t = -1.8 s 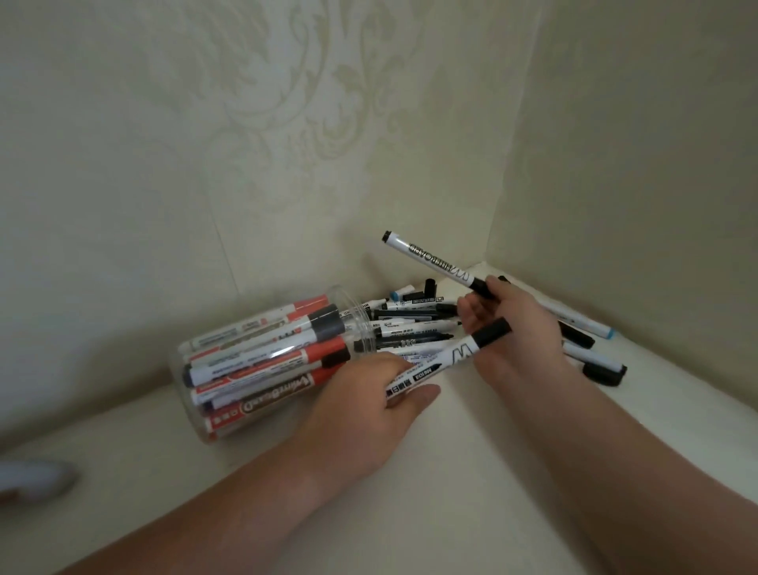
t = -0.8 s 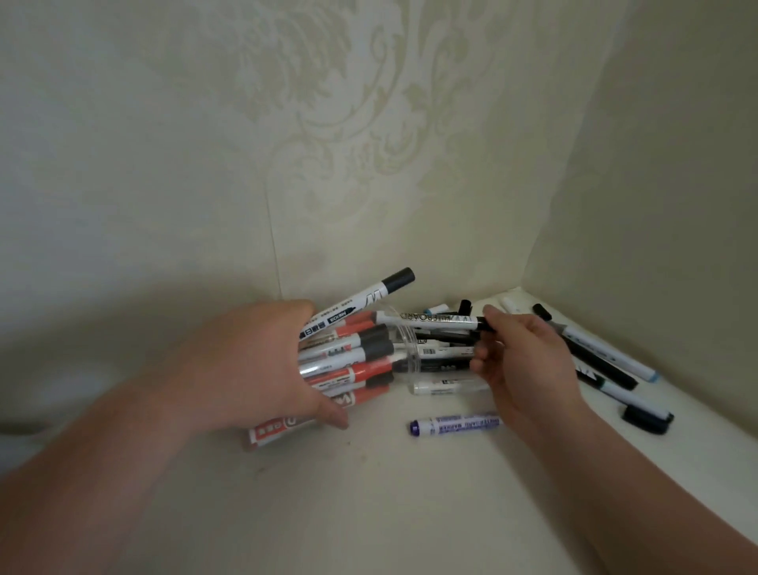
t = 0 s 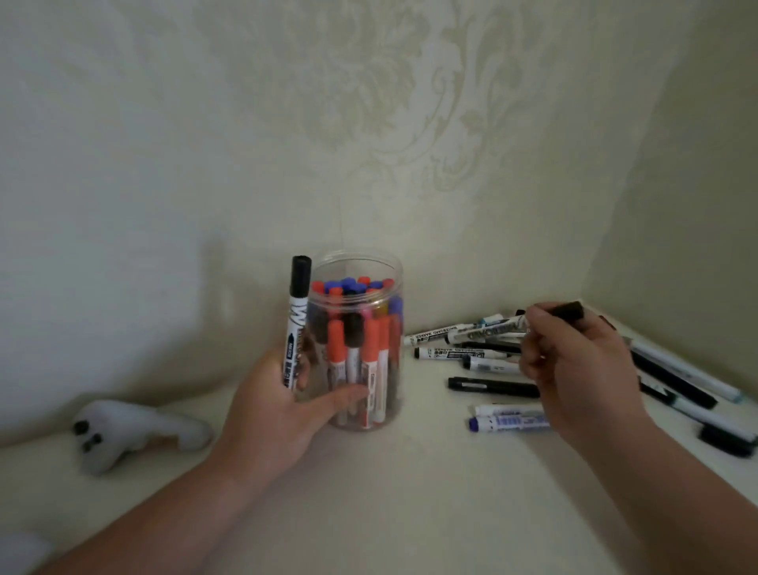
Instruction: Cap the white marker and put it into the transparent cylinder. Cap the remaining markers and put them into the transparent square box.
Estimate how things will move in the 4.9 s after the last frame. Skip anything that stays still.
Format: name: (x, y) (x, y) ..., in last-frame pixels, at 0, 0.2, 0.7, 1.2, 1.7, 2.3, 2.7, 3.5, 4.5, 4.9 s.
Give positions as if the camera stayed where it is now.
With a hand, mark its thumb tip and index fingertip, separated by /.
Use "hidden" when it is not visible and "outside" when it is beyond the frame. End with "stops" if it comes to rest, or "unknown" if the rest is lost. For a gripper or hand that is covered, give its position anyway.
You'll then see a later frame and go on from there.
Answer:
slim black-capped whiteboard marker: (515, 324) (510, 326) (592, 451) (621, 477) (577, 456) (631, 493) stops
thick black-capped whiteboard marker: (295, 322) (279, 334) (609, 438) (606, 502) (559, 465) (586, 490) stops
transparent square box with hinged lid: hidden hidden hidden hidden hidden hidden hidden hidden (686, 387) (558, 349)
left hand: (366, 392)/(336, 367) (348, 378)/(309, 343) (556, 451)/(532, 453) (529, 460)/(530, 428) (521, 451)/(505, 430) (493, 427)/(481, 395) (206, 419)/(204, 396) unknown
right hand: (527, 314)/(534, 316) (512, 323)/(512, 325) (580, 444)/(585, 440) (631, 489)/(578, 448) (520, 457)/(501, 439) (521, 461)/(511, 419) (258, 415)/(256, 361) unknown

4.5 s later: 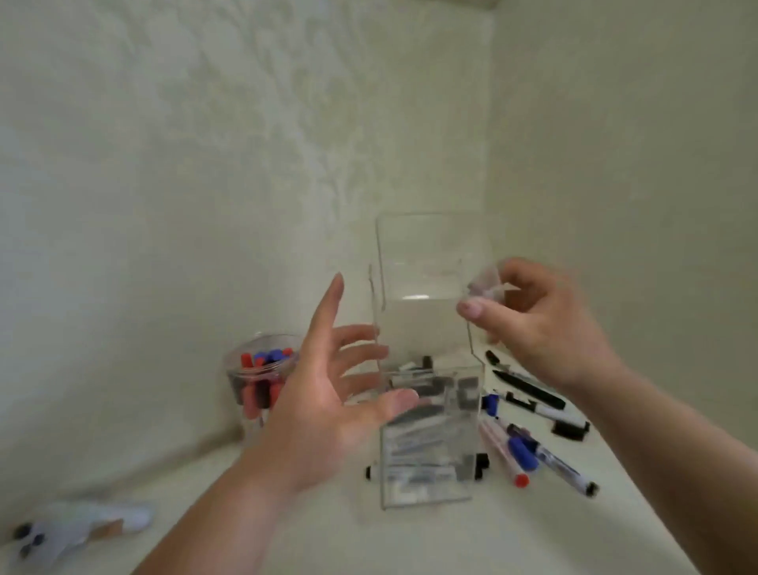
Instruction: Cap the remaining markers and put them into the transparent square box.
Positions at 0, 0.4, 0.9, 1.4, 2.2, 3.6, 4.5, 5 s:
transparent cylinder jar of markers: (265, 385) (265, 385) (265, 385) (265, 385) (265, 385) (199, 435) (125, 435) (125, 435)
slim black-capped whiteboard marker: (432, 462) (432, 462) (413, 452) (501, 375) (325, 415) stops
thick black-capped whiteboard marker: (424, 473) (424, 473) (408, 465) (514, 390) (306, 428) stops
transparent square box with hinged lid: (426, 385) (392, 380) (395, 390) (393, 390) (420, 402) (347, 388) (316, 381) (314, 381)
left hand: (419, 407)/(351, 280) (382, 396)/(343, 309) (383, 407)/(351, 322) (382, 416)/(339, 336) (428, 439)/(371, 351) (250, 390)/(253, 356) (309, 402)/(312, 366) (303, 317)/(279, 282)
right hand: (452, 293)/(468, 295) (439, 311)/(461, 335) (439, 473)/(410, 452) (511, 404)/(516, 402) (405, 355)/(414, 363) (338, 412)/(389, 406) (350, 411)/(326, 351) (333, 397)/(339, 382)

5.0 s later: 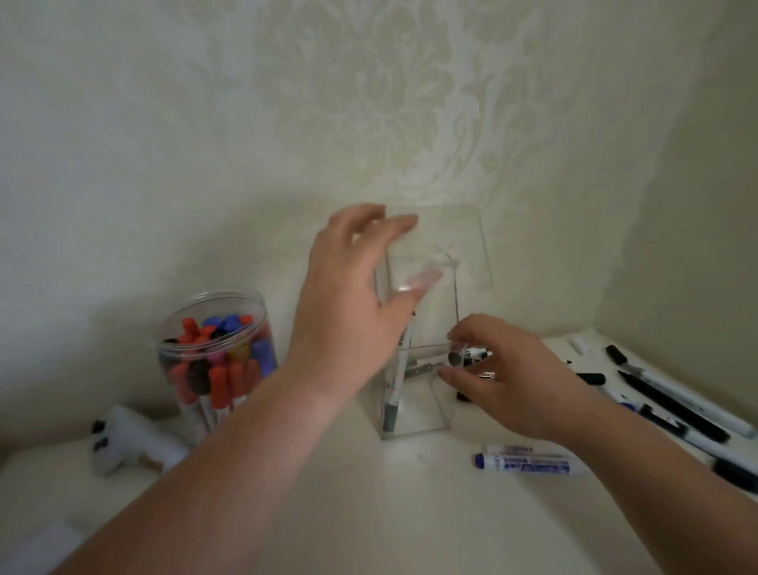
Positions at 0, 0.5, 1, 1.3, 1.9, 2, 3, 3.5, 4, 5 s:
transparent square box with hinged lid: (417, 344) (417, 374) (398, 364) stops
all-white marker: (525, 451) (556, 452) (585, 453) (576, 448) (566, 402) (564, 403) (546, 422) (542, 419) (550, 399) (569, 419)
white marker cap: (578, 345) (578, 345) (578, 345) (578, 345) (578, 345) (578, 345) (578, 345) (578, 345) (592, 351) (641, 372)
blue whiteboard marker: (527, 464) (527, 464) (572, 503) (566, 467) (542, 400) (542, 401) (524, 398) (520, 398) (517, 396) (536, 405)
small blue marker cap: (623, 415) (623, 415) (623, 415) (623, 415) (623, 415) (623, 415) (605, 408) (592, 471) stops
left hand: (435, 267)/(407, 217) (394, 189)/(356, 132) (589, 503)/(579, 449) (583, 461)/(579, 424) (588, 420)/(588, 409) (586, 411)/(591, 406) (563, 415)/(565, 397) (553, 410)/(556, 394) (545, 416)/(542, 405) (578, 428)/(578, 417)
right hand: (441, 369)/(451, 353) (449, 407)/(447, 374) (598, 501)/(571, 439) (599, 472)/(574, 415) (656, 404)/(656, 400) (627, 403)/(629, 392) (599, 420)/(603, 394) (599, 381)/(609, 379) (582, 336)/(578, 333) (662, 377)/(634, 364)

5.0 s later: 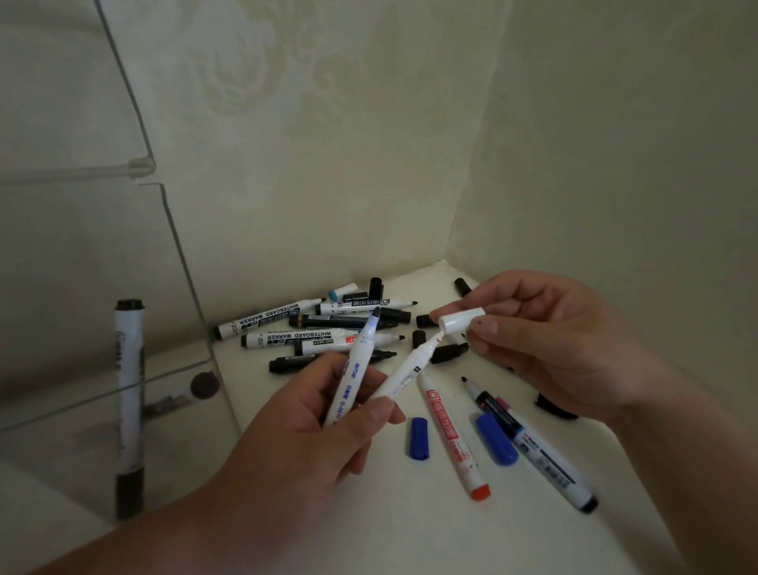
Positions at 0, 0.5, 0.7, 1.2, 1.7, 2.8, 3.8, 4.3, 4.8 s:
all-white marker: (397, 379) (403, 387) (394, 377) (389, 348) (289, 189) (129, 362) stops
white marker cap: (462, 320) (443, 348) (427, 341) (409, 310) (344, 78) (79, 315) stops
blue whiteboard marker: (352, 373) (356, 379) (343, 370) (330, 359) (328, 339) (311, 370) (373, 363) (378, 374) (377, 389)
large blue marker cap with clip: (496, 437) (496, 437) (496, 437) (496, 437) (496, 437) (496, 437) (488, 428) (479, 331) (456, 331)
left hand: (387, 406)/(393, 387) (391, 414)/(395, 400) (379, 409)/(381, 394) (372, 387)/(377, 379) (340, 341)/(345, 380) (308, 385)/(338, 349) (376, 370)/(396, 375) (377, 372)/(395, 377) (389, 392)/(407, 368)
right hand: (481, 326)/(458, 308) (462, 349)/(447, 336) (440, 339)/(424, 322) (403, 345)/(404, 281) (282, 138)/(297, 100) (286, 332)/(290, 319) (464, 462)/(456, 415) (462, 329)/(438, 318) (463, 344)/(435, 331)

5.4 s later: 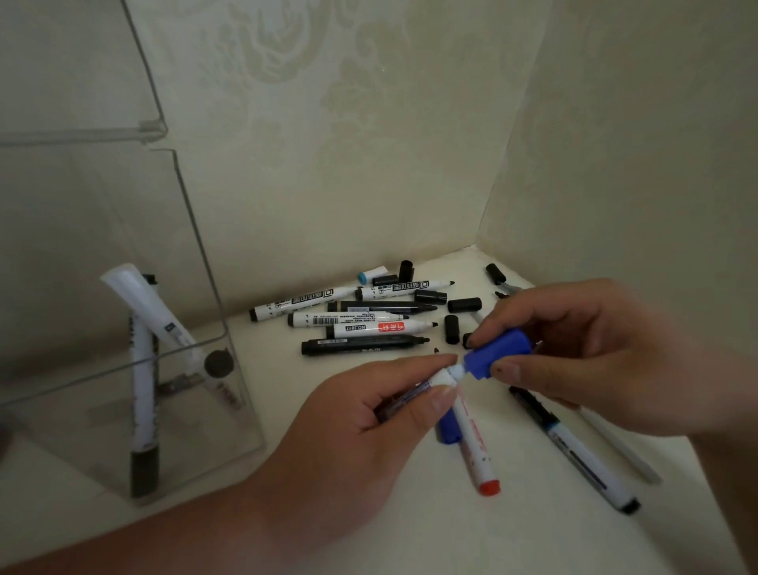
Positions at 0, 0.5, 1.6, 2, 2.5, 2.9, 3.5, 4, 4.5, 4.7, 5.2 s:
blue whiteboard marker: (417, 392) (409, 399) (388, 397) (390, 394) (392, 389) (374, 376) (382, 386) (391, 390) (429, 367) (424, 367) (389, 398)
large blue marker cap with clip: (497, 353) (465, 367) (424, 338) (425, 335) (429, 332) (556, 312) (513, 344) (484, 367) (470, 306) (477, 303) (423, 326)
small blue marker cap: (448, 427) (448, 427) (448, 427) (448, 427) (448, 427) (448, 427) (459, 407) (351, 487) stops
left hand: (447, 396)/(472, 357) (445, 400)/(452, 374) (411, 371)/(432, 382) (405, 365)/(433, 375) (405, 352)/(423, 390) (381, 326)/(423, 346) (393, 342)/(426, 362) (413, 338)/(440, 358) (433, 367)/(458, 374) (427, 363)/(451, 377) (395, 374)/(433, 367)
right hand: (500, 366)/(474, 353) (451, 376)/(439, 374) (437, 337)/(419, 307) (418, 323)/(412, 308) (448, 314)/(427, 297) (540, 272)/(523, 281) (440, 408)/(452, 412) (450, 375)/(430, 361) (467, 290)/(463, 278) (471, 287)/(470, 273) (435, 318)/(416, 288)

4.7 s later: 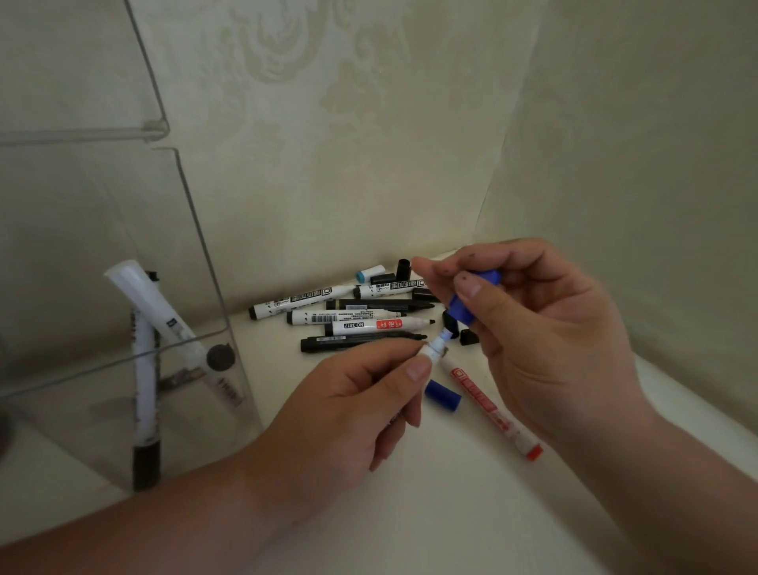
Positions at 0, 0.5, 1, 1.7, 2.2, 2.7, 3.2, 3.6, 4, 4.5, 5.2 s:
blue whiteboard marker: (422, 362) (389, 392) (402, 371) (387, 384) (384, 378) (397, 403) (432, 340) (152, 179) (219, 353) stops
large blue marker cap with clip: (473, 296) (423, 320) (428, 333) (377, 302) (376, 302) (420, 328) (472, 269) (156, 10) (214, 319) stops
small blue marker cap: (443, 395) (443, 395) (443, 395) (443, 395) (443, 395) (443, 395) (443, 395) (443, 395) (443, 395) (419, 482) (402, 383)
red whiteboard marker: (494, 411) (494, 411) (494, 411) (494, 411) (450, 437) (470, 413) (487, 393) (487, 393) (487, 393) (487, 393) (484, 384)
left hand: (425, 357)/(448, 370) (393, 368)/(431, 361) (402, 369)/(415, 366) (385, 340)/(395, 343) (382, 341)/(390, 348) (401, 360)/(436, 362) (389, 330)/(426, 344) (407, 375)/(417, 367) (415, 419)/(439, 407) (402, 490)/(456, 448) (407, 401)/(428, 363)
right hand: (466, 281)/(466, 268) (432, 314)/(414, 284) (444, 337)/(426, 308) (420, 402)/(435, 382) (404, 420)/(449, 393) (409, 333)/(402, 309) (484, 243)/(473, 250) outside (149, 149)/(174, 109) (489, 300)/(491, 311) (459, 381)/(460, 357)

